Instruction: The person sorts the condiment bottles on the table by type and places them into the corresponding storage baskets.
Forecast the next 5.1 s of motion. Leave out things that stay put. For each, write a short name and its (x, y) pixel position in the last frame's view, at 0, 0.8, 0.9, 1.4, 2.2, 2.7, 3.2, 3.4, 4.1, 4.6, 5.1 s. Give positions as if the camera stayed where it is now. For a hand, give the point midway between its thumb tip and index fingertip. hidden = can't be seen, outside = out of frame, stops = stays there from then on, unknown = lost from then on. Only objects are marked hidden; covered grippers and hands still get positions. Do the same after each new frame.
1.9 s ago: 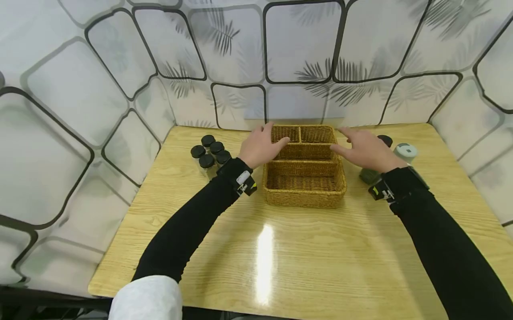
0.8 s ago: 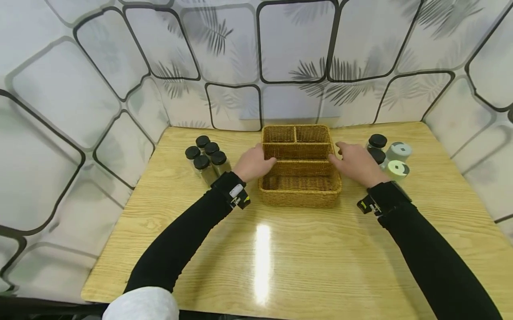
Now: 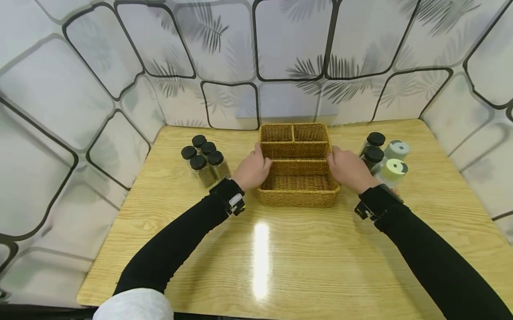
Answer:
wicker basket with compartments: (297, 165) (297, 165) (297, 165) (297, 166) (297, 168) (298, 170) (298, 177) stops
left hand: (263, 149) (264, 150) (263, 150) (263, 150) (263, 153) (263, 157) (262, 162) (261, 164) stops
right hand: (328, 153) (330, 149) (330, 150) (330, 150) (330, 153) (330, 156) (332, 162) stops

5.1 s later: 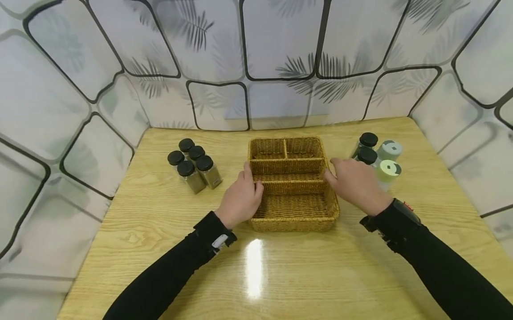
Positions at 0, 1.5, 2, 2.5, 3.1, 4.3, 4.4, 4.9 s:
black-lidded jar of green herbs: (364, 158) (357, 166) (355, 166) (351, 163) (339, 143) (280, 135) (275, 136) (264, 143)
right hand: (327, 168) (357, 155) (356, 156) (353, 151) (339, 132) (277, 127) (271, 128) (258, 135)

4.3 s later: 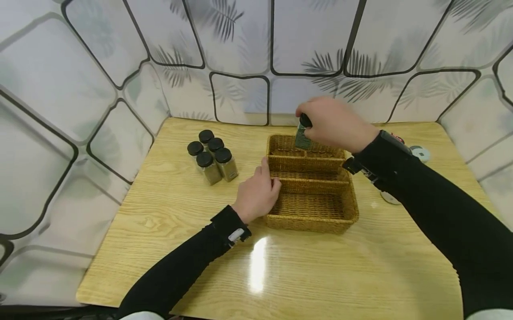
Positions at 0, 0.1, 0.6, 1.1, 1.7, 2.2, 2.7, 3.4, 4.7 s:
black-lidded jar of green herbs: (304, 132) (299, 133) (286, 139) (279, 144) stops
right hand: (301, 124) (295, 125) (280, 132) (274, 139) (271, 144) (271, 141) (272, 140) (299, 132) (366, 136)

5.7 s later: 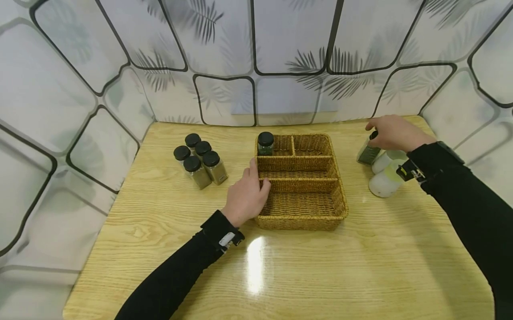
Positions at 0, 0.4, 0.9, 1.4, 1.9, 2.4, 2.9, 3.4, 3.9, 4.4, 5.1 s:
black-lidded jar of green herbs: (370, 149) (368, 149) (369, 150) (368, 150) (363, 144) (354, 137) (342, 128) (322, 124) (301, 126) (288, 130) (280, 138)
right hand: (365, 136) (368, 138) (370, 140) (369, 140) (362, 136) (353, 130) (342, 119) (322, 116) (300, 119) (286, 123) (277, 131)

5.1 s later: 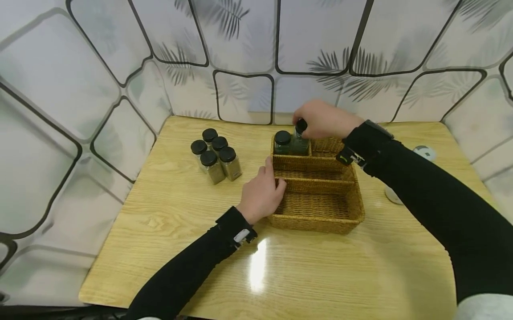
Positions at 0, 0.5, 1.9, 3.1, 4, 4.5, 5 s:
right hand: (297, 131) (296, 139) (294, 141) (320, 132) (363, 136) (384, 142) (402, 151)

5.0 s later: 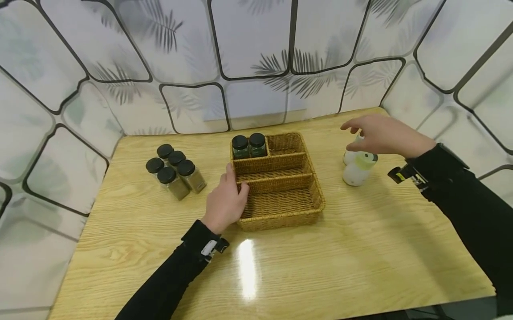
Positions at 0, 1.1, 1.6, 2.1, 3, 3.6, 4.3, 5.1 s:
white bottle with light green cap: (360, 168) (355, 167) (355, 167) (352, 168) (348, 166) (344, 161) (324, 157) (292, 167)
right hand: (343, 139) (356, 158) (358, 158) (358, 158) (355, 157) (351, 152) (333, 147) (301, 160)

